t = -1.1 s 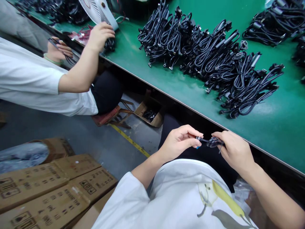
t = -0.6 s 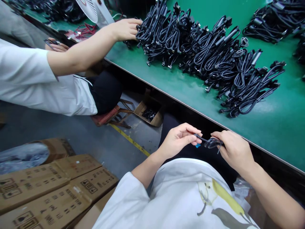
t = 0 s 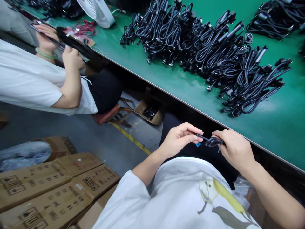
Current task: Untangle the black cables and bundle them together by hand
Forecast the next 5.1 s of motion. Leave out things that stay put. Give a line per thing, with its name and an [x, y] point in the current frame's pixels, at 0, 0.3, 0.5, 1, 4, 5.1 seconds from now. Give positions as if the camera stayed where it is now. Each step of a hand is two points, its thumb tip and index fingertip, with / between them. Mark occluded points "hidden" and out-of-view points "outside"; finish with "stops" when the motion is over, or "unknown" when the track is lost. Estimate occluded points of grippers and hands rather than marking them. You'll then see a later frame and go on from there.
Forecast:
coiled black cable: [213, 141] [212, 140] [211, 139] [205, 137] hidden outside
left hand: [200, 137]/[200, 133] [201, 138]/[200, 134] [200, 138]/[200, 133] [196, 133]/[195, 130] unknown
right hand: [215, 138]/[214, 137] [215, 138]/[213, 136] [215, 137]/[212, 136] [212, 137]/[209, 135] [239, 144]/[232, 150] outside/[304, 113]

